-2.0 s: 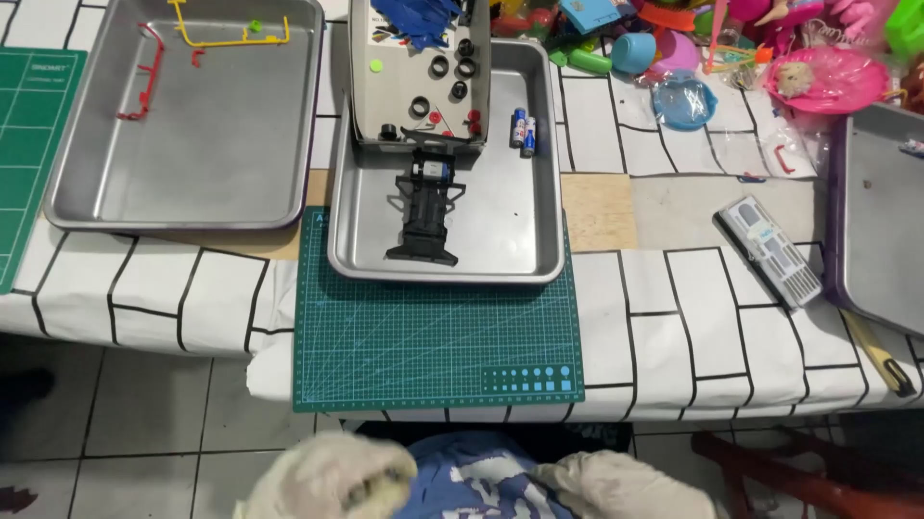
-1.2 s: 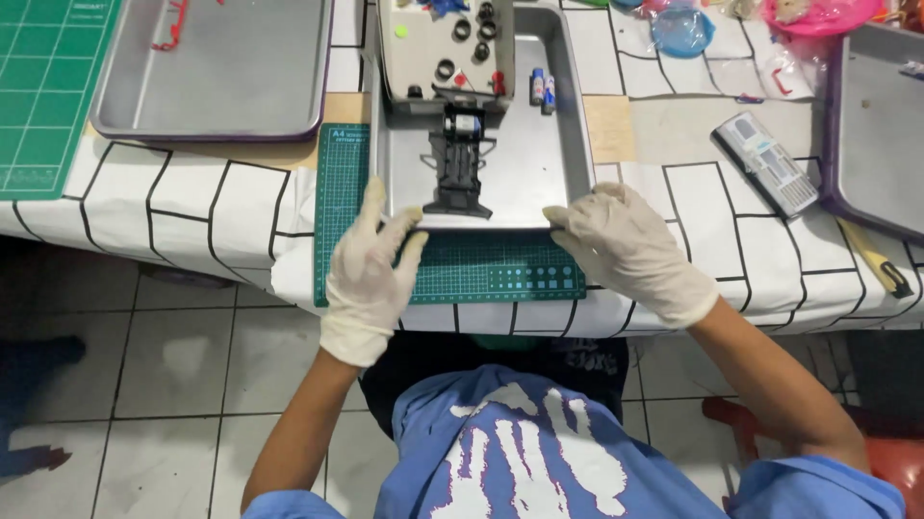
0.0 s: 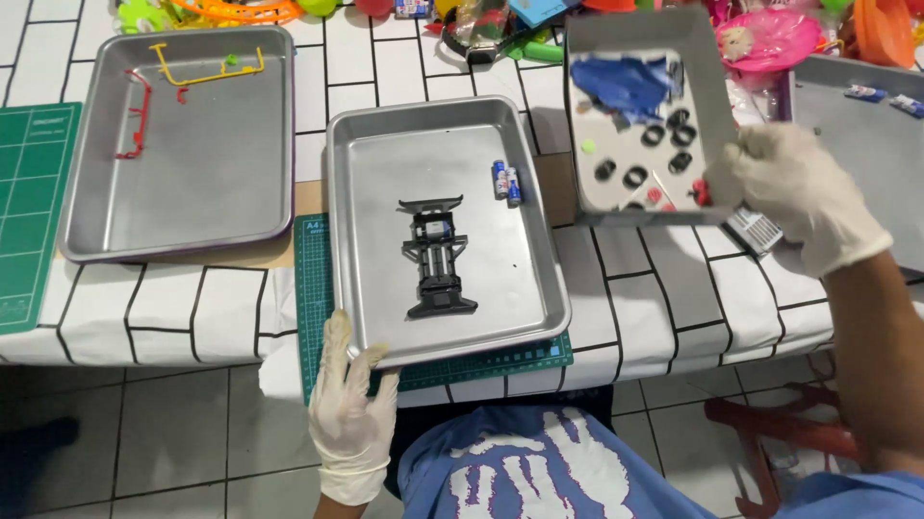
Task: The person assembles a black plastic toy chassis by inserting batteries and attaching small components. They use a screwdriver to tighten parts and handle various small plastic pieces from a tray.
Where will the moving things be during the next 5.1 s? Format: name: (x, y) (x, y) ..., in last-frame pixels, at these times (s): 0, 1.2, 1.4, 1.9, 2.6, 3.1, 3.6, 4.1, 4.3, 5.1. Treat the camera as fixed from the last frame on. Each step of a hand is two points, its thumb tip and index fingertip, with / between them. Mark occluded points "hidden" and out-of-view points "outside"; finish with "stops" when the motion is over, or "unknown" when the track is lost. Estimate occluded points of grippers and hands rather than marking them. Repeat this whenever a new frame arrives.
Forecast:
silver metal tray: (440, 228) (439, 209) stops
gray cardboard parts box: (647, 118) (604, 189) stops
black toy car chassis: (436, 257) (429, 231) (433, 246) (455, 237) (447, 228) (433, 231) (428, 238) (439, 246) (443, 251) (446, 250)
left hand: (386, 361)/(384, 354) (459, 265)/(391, 218) (442, 249)/(393, 239) (465, 312)/(447, 217) (435, 289)/(411, 209) (478, 278)/(466, 253) (443, 270)/(443, 274) (444, 272)/(422, 277) (444, 281)/(429, 280) (443, 280)/(430, 271)
right hand: (724, 150)/(709, 170) (639, 221)/(629, 190) (613, 222)/(611, 207) (628, 253)/(610, 245) (621, 260)/(605, 248) (507, 270)/(502, 265) (469, 271)/(461, 267) (463, 273)/(453, 270) (463, 278)/(456, 277) (479, 295)/(468, 303)

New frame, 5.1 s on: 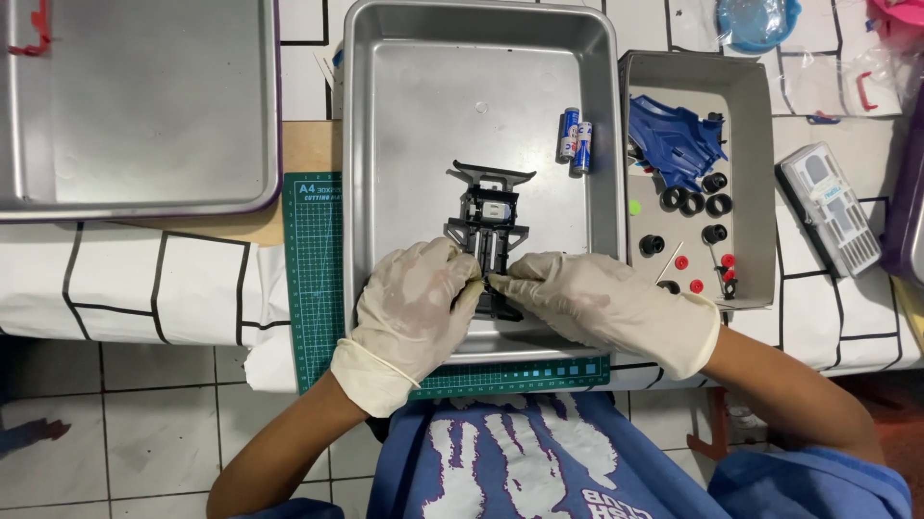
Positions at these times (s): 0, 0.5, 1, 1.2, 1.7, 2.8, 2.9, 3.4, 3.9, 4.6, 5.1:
blue and white AA battery: (567, 134) (567, 134) (564, 137) (565, 146) (561, 170) (510, 251) (510, 249) (504, 254) (503, 245) (507, 247) (500, 243)
left hand: (479, 277)/(465, 267) (478, 290)/(466, 276) (478, 303)/(475, 266) (484, 313)/(479, 271) (492, 315)/(453, 276) (502, 319)/(477, 269) (501, 318)/(475, 273) (494, 313)/(469, 271) (494, 318)/(483, 265) (465, 288)/(455, 252) (465, 250)/(461, 217)
right hand: (518, 294)/(501, 297) (529, 270)/(506, 272) (570, 160)/(557, 108) (567, 170)/(567, 126) (566, 170)/(569, 162) (498, 244)/(497, 216) (500, 243)/(497, 213) (490, 243)/(489, 220) (512, 251)/(491, 217) (503, 252)/(498, 223) (497, 257)/(497, 225)

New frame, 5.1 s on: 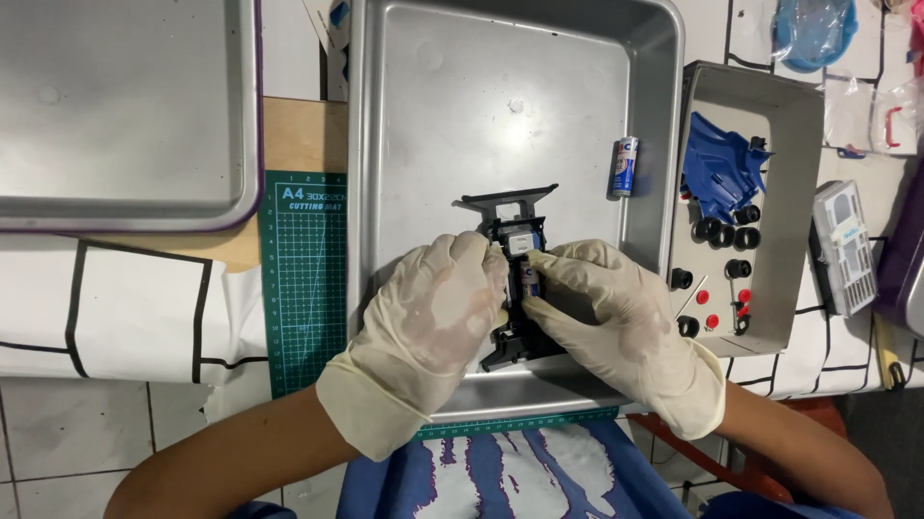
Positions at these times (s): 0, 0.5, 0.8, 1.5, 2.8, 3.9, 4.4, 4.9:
black toy car chassis: (517, 277) (520, 272) (520, 279) (511, 276) (513, 265) (514, 281) (537, 307) (535, 320)
blue and white AA battery: (624, 167) (624, 167) (624, 167) (624, 195) (588, 312) (660, 516) outside outside
left hand: (489, 288)/(483, 243) (499, 294)/(499, 285) (522, 306)/(500, 308) (448, 311)/(522, 288) (530, 364)/(495, 392) (506, 390)/(513, 324) (525, 353)/(532, 288) (511, 307)/(520, 281)
right hand: (529, 302)/(538, 270) (552, 280)/(538, 260) (556, 295)/(523, 272) (627, 216)/(632, 164) (552, 276)/(531, 255) (522, 323)/(525, 247) (577, 271)/(557, 251) (511, 393)/(564, 346)

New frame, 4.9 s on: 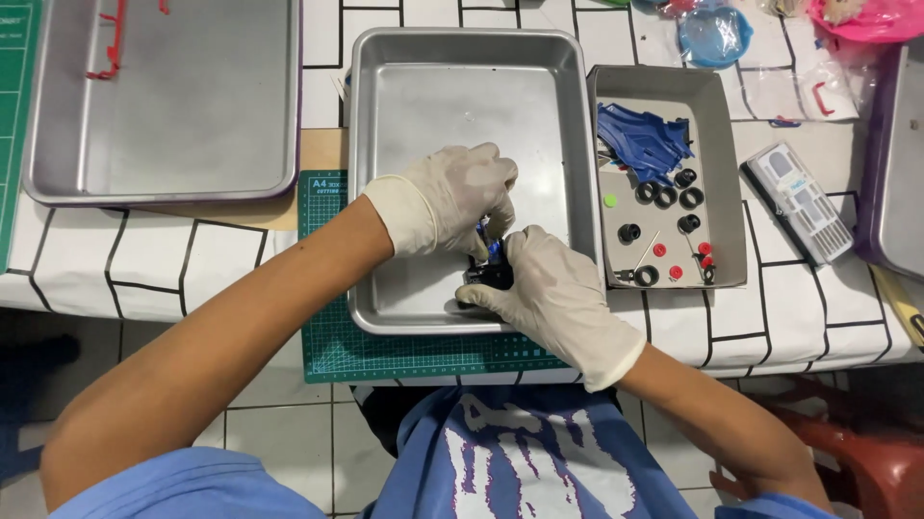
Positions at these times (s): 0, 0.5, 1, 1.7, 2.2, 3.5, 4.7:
black toy car chassis: (488, 254) (494, 231) (485, 213) (511, 284) (488, 306) (484, 298) (507, 298)
left hand: (477, 256)/(477, 228) (486, 237)/(489, 219) (499, 238)/(496, 206) (532, 295)/(513, 291) (520, 327)/(515, 303) (514, 310)/(504, 304) (533, 306)/(517, 291)
right hand: (465, 301)/(512, 271) (491, 275)/(520, 233) (534, 234)/(510, 188) (560, 157)/(536, 107) (554, 286)/(524, 266) (522, 304)/(577, 218) (538, 287)/(523, 272)

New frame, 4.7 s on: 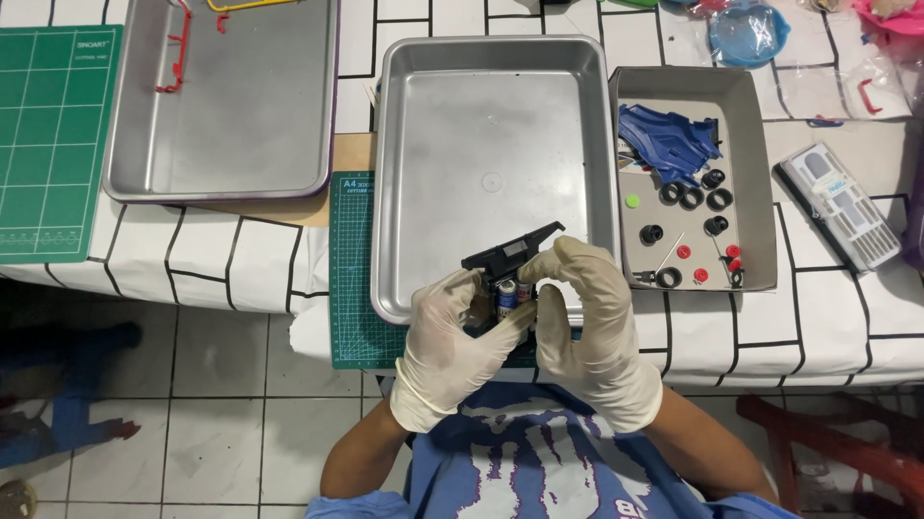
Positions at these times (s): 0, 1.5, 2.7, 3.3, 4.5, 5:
black toy car chassis: (511, 288) (521, 290) (495, 281) (464, 290) hidden hidden
blue toy car body shell: (668, 141) (668, 141) (668, 141) (703, 104) (676, 114) (676, 114)
left hand: (535, 297)/(521, 283) (537, 317)/(528, 299) (525, 298)/(506, 290) (493, 298)/(475, 301) unknown
right hand: (541, 279)/(527, 264) (508, 308)/(509, 232) (589, 291)/(585, 187) (742, 102)/(733, 91) (741, 276)/(728, 256) (736, 281)/(739, 239)

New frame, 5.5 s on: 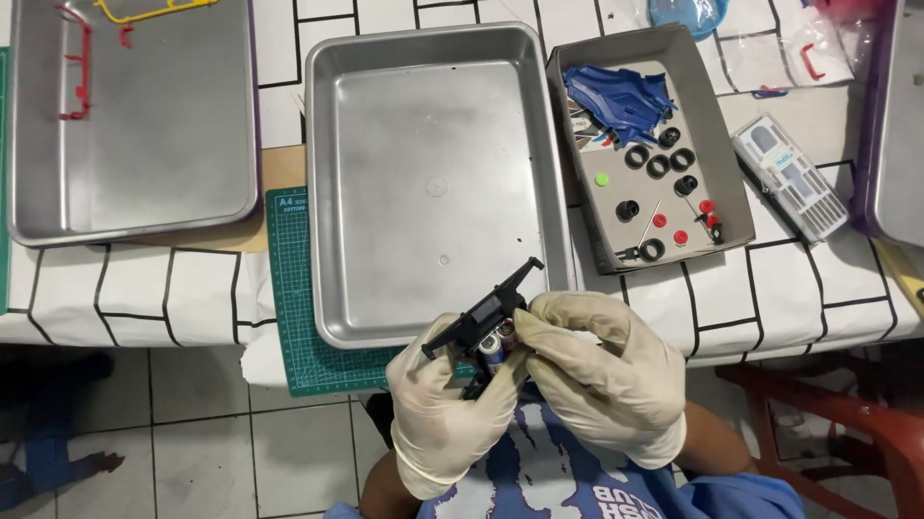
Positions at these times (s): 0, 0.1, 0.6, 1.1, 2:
black toy car chassis: (488, 332) (487, 335) (489, 334) (476, 316) (515, 357)
left hand: (522, 345)/(506, 329) (523, 358)/(492, 325) (519, 351)/(495, 330) (447, 328)/(486, 306) (507, 368)/(497, 373)
right hand: (526, 356)/(523, 330) (524, 354)/(523, 329) (523, 338)/(517, 317) (540, 327)/(538, 296) (496, 355)/(506, 317)

